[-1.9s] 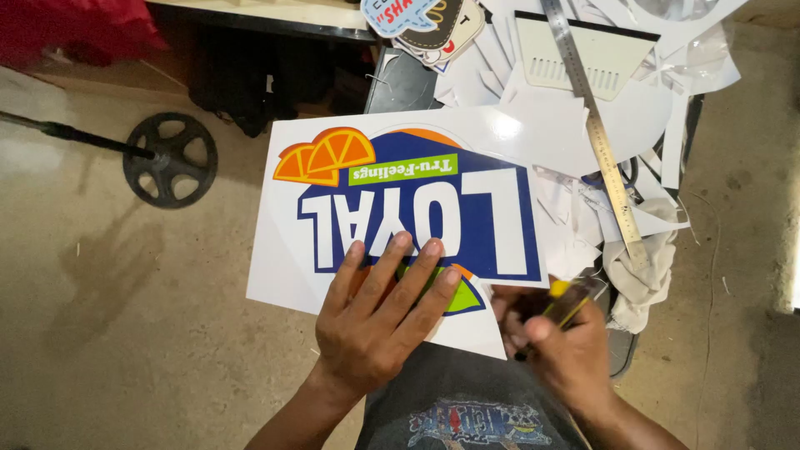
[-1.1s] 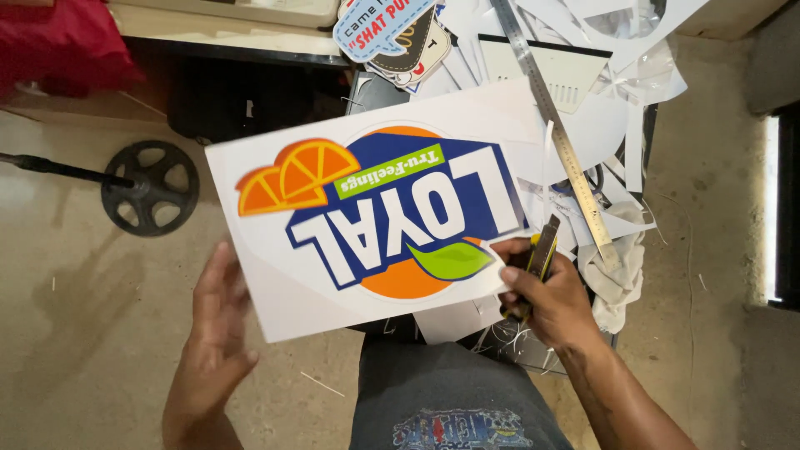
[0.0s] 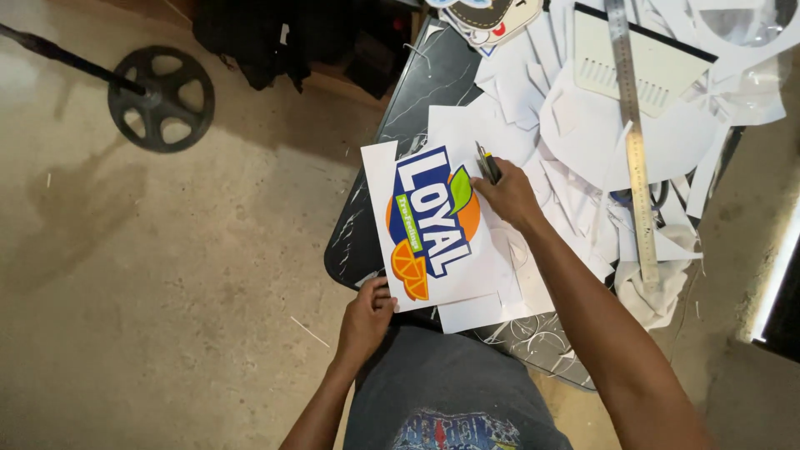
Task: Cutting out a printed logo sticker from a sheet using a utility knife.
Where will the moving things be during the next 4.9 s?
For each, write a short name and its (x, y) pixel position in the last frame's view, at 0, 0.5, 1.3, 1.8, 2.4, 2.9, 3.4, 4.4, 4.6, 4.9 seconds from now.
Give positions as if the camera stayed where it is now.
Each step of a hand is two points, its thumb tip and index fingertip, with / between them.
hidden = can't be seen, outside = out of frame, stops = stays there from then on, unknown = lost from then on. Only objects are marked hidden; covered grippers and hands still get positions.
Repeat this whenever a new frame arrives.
white sheet with LOYAL logo sticker: (432, 222) (425, 226) (419, 218) stops
yellow and black utility knife: (490, 167) (476, 194) (462, 185) stops
left hand: (393, 299)/(388, 281) (455, 243)/(451, 204) (447, 230)/(453, 193) (443, 223)/(452, 188) (442, 225)/(451, 187) (442, 224)/(450, 190) (443, 231)/(451, 189) (448, 239)/(450, 189) stops
right hand: (473, 182)/(487, 179) (476, 206)/(478, 175) (466, 202)/(463, 168) (465, 195)/(461, 163) (461, 194)/(463, 164) (459, 197)/(455, 163) (459, 198)/(455, 165) (461, 199)/(455, 167) stops

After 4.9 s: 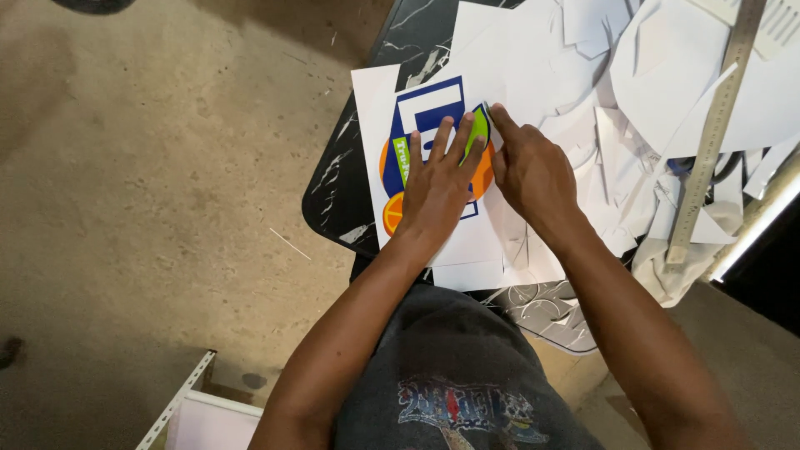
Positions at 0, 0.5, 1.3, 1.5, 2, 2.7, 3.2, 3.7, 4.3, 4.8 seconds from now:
yellow and black utility knife: (496, 135) (496, 139) (498, 140) (498, 141) (499, 145) (501, 151) (498, 158) (522, 156) (508, 156) (505, 156)
right hand: (500, 151)/(496, 105) (505, 155)/(495, 108) (509, 158)/(496, 113) (509, 160)/(498, 114) (510, 164)/(498, 118) (505, 170)/(501, 125) (499, 173)/(498, 131) (517, 172)/(519, 126) (515, 174)/(507, 130) (511, 176)/(503, 130)

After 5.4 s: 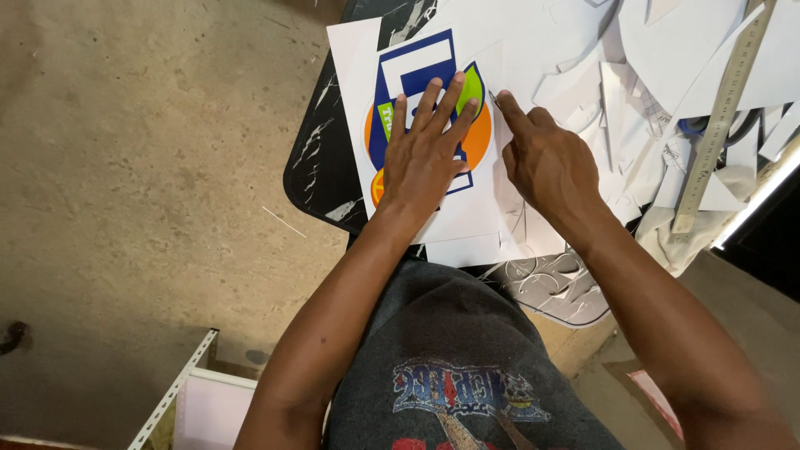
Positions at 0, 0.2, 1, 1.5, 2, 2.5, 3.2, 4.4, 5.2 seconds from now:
yellow and black utility knife: (505, 122) (505, 123) (506, 127) (507, 128) (507, 134) (508, 142) (507, 157) (497, 168) (493, 174)
left hand: (464, 167)/(476, 100) (465, 168)/(476, 99) (465, 167)/(477, 99) (464, 166)/(478, 97) (465, 165)/(478, 97) (465, 165)/(478, 98) (466, 164)/(477, 98) (447, 194)/(484, 111) (447, 193)/(482, 110)
right hand: (512, 147)/(503, 92) (512, 148)/(504, 93) (513, 152)/(506, 101) (511, 154)/(509, 101) (511, 159)/(509, 108) (510, 167)/(511, 117) (505, 179)/(512, 133) (492, 189)/(506, 145) (485, 194)/(504, 153)

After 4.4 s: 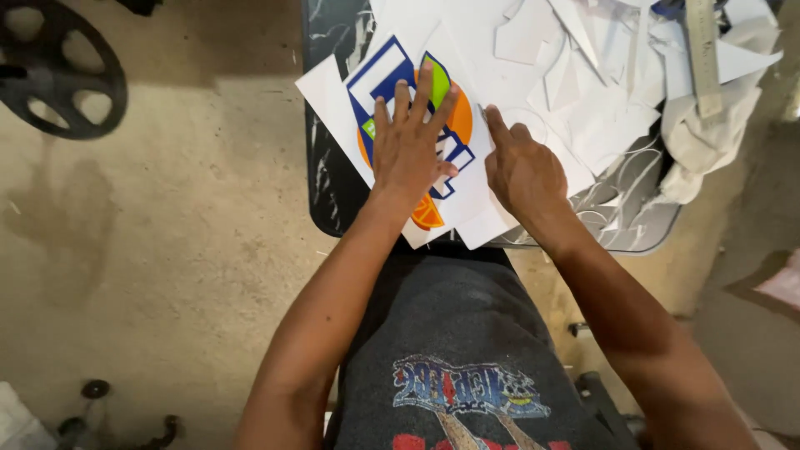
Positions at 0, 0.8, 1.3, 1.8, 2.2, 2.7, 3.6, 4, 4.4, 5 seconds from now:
yellow and black utility knife: (492, 132) (490, 140) (487, 142) (485, 148) (483, 154) (479, 158) (478, 164) (515, 165) (502, 173) (500, 167)
right hand: (496, 155)/(493, 107) (489, 162)/(493, 116) (487, 165)/(492, 119) (485, 171)/(492, 126) (482, 176)/(492, 135) (476, 183)/(491, 141) (474, 185)/(490, 149) (510, 176)/(513, 139) (506, 182)/(492, 146) (504, 182)/(500, 144)

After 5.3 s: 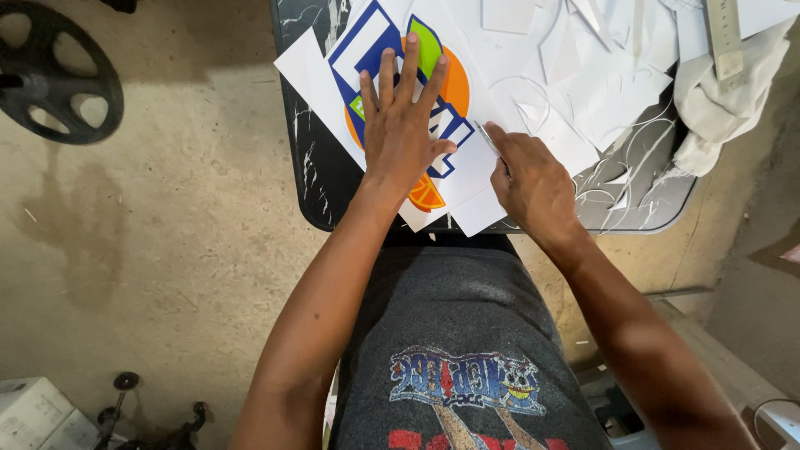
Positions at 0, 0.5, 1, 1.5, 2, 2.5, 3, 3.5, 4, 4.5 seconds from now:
white sheet with LOYAL logo sticker: (405, 108) (414, 124) (414, 123) (416, 120) (412, 121) (410, 118) stops
yellow and black utility knife: (496, 150) (499, 144) (494, 138) (491, 134) (487, 133) (514, 144) (511, 145) (509, 143) (512, 135) (512, 132)
left hand: (456, 149)/(445, 57) (472, 148)/(430, 69) (473, 145)/(430, 68) (474, 144)/(429, 66) (475, 142)/(428, 66) (467, 148)/(439, 58) stops
right hand: (501, 162)/(493, 122) (498, 161)/(503, 116) (497, 157)/(500, 112) (496, 154)/(496, 109) (488, 158)/(491, 112) (520, 155)/(498, 117) (516, 154)/(497, 116) stops

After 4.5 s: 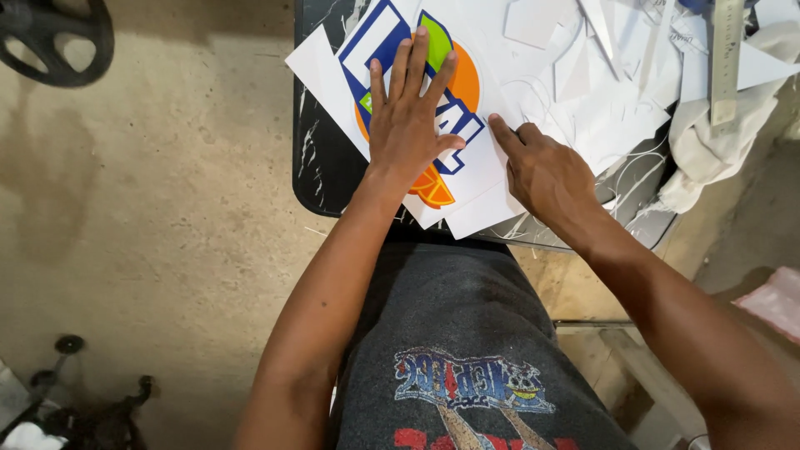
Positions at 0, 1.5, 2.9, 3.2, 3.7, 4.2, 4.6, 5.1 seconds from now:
yellow and black utility knife: (514, 138) (559, 193) (517, 140) (516, 140) (514, 142) (513, 135) (535, 160) (556, 188)
right hand: (513, 157)/(494, 116) (555, 206)/(544, 171) (515, 153)/(505, 117) (515, 151)/(503, 116) (514, 155)/(502, 118) (513, 153)/(499, 112) (532, 176)/(522, 135) (558, 210)/(542, 163)

